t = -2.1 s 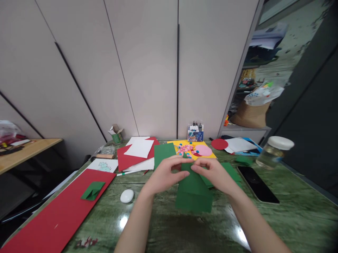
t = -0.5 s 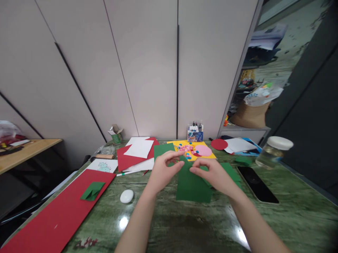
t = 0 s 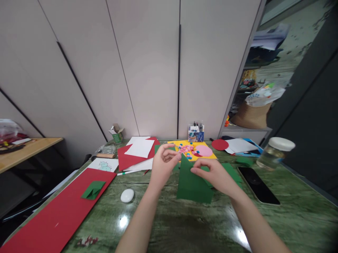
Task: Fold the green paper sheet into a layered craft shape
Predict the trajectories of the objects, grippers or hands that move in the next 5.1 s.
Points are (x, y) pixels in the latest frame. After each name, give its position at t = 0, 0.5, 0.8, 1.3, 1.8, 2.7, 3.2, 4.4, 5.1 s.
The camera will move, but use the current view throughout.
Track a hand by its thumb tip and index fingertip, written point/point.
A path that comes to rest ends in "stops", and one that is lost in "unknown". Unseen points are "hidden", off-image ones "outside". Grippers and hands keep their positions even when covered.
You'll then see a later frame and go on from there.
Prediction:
green paper sheet: (193, 183) (193, 185) (193, 185) (194, 185) (196, 186) (196, 187) (194, 185) (183, 168) (187, 167)
left hand: (181, 156)/(178, 147) (180, 155)/(180, 161) (180, 155)/(180, 161) (184, 158)/(181, 163) (183, 155)/(182, 163) (189, 161)/(185, 168) (188, 161)/(175, 167) unknown
right hand: (191, 168)/(195, 174) (190, 172)/(195, 178) (190, 173)/(195, 178) (190, 171)/(195, 178) (192, 173)/(197, 178) (192, 172)/(197, 179) (191, 167)/(192, 173) (198, 164)/(203, 171) (204, 163)/(208, 172)

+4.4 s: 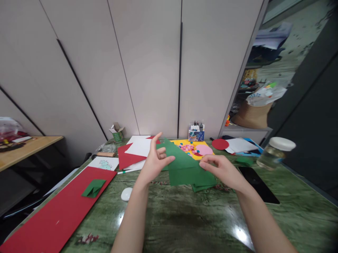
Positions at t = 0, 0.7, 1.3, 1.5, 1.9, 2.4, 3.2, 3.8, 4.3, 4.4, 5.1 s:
green paper sheet: (185, 167) (189, 166) (191, 170) (189, 168) (187, 166) (189, 164) (199, 174) (190, 173) (187, 169) (187, 170) (188, 172)
right hand: (200, 163)/(204, 170) (206, 162)/(209, 171) (196, 164)/(204, 173) (197, 165)/(203, 174) (200, 165)/(205, 176) (203, 163)/(209, 173) (203, 157)/(203, 162) (199, 162)/(202, 169) (200, 166)/(204, 172) (200, 167)/(204, 173) (204, 168)/(206, 174)

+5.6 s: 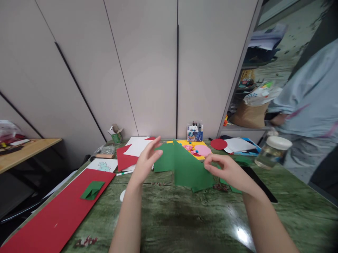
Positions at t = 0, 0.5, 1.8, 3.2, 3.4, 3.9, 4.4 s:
green paper sheet: (190, 169) (186, 161) (190, 159) (194, 178) (197, 181) (197, 157) (195, 161)
left hand: (162, 151)/(162, 137) (177, 158)/(165, 135) (181, 162)/(182, 155) (189, 169)/(189, 173) (189, 170)/(190, 175) (178, 154)/(167, 143) (193, 166)/(193, 155)
right hand: (205, 165)/(208, 171) (203, 160)/(206, 167) (199, 160)/(196, 156) (192, 169)/(188, 164) (191, 175)/(185, 162) (202, 155)/(205, 149) (198, 159)/(199, 155)

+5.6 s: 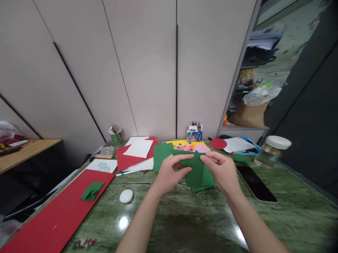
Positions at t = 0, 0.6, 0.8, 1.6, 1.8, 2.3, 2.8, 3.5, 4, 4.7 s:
green paper sheet: (193, 167) (195, 170) (195, 170) (195, 169) (195, 169) (196, 171) (194, 170) (192, 167) (191, 165) (198, 174)
left hand: (190, 168)/(194, 157) (191, 170)/(195, 159) (191, 170)/(195, 158) (189, 169)/(194, 156) (190, 170)/(194, 157) (191, 172)/(194, 154) (189, 171)/(191, 151) (187, 168)/(192, 156) (187, 167)/(190, 154) (194, 176)/(198, 160)
right hand: (200, 157)/(201, 160) (203, 154)/(201, 159) (202, 154)/(202, 160) (200, 158)/(204, 166) (202, 157)/(203, 162) (204, 156)/(206, 163) (200, 158)/(203, 165) (197, 159)/(201, 166) (195, 161)/(203, 169) (201, 161)/(213, 173)

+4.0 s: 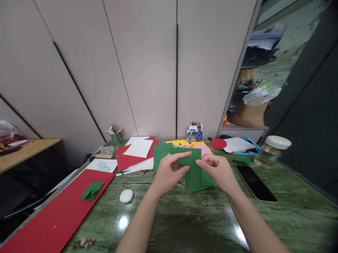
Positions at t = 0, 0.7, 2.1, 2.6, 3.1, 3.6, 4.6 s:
green paper sheet: (192, 165) (198, 174) (191, 162) (189, 160) (185, 158) (184, 156) (182, 153)
left hand: (188, 167)/(191, 154) (195, 176)/(199, 160) (191, 167)/(190, 150) (188, 165)/(187, 149) (184, 163)/(185, 150) (186, 163)/(183, 145) (184, 158)/(178, 142)
right hand: (196, 160)/(204, 169) (202, 161)/(214, 173) (195, 161)/(204, 170) (192, 162)/(202, 170) (190, 163)/(196, 169) (190, 165)/(196, 171) (190, 167)/(194, 165)

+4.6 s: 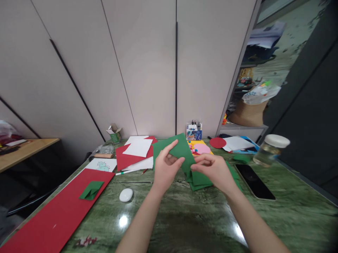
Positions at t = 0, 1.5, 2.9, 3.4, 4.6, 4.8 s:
green paper sheet: (182, 152) (185, 155) (192, 164) (193, 166) (190, 153) (190, 153)
left hand: (184, 158)/(178, 141) (188, 163)/(182, 143) (189, 176)/(198, 161) (190, 179)/(199, 159) (195, 172)/(196, 167) (195, 171)/(195, 167)
right hand: (190, 166)/(194, 164) (194, 160)/(199, 170) (202, 156)/(204, 164) (206, 156)/(207, 163) (196, 157)/(202, 168) (196, 158)/(200, 169)

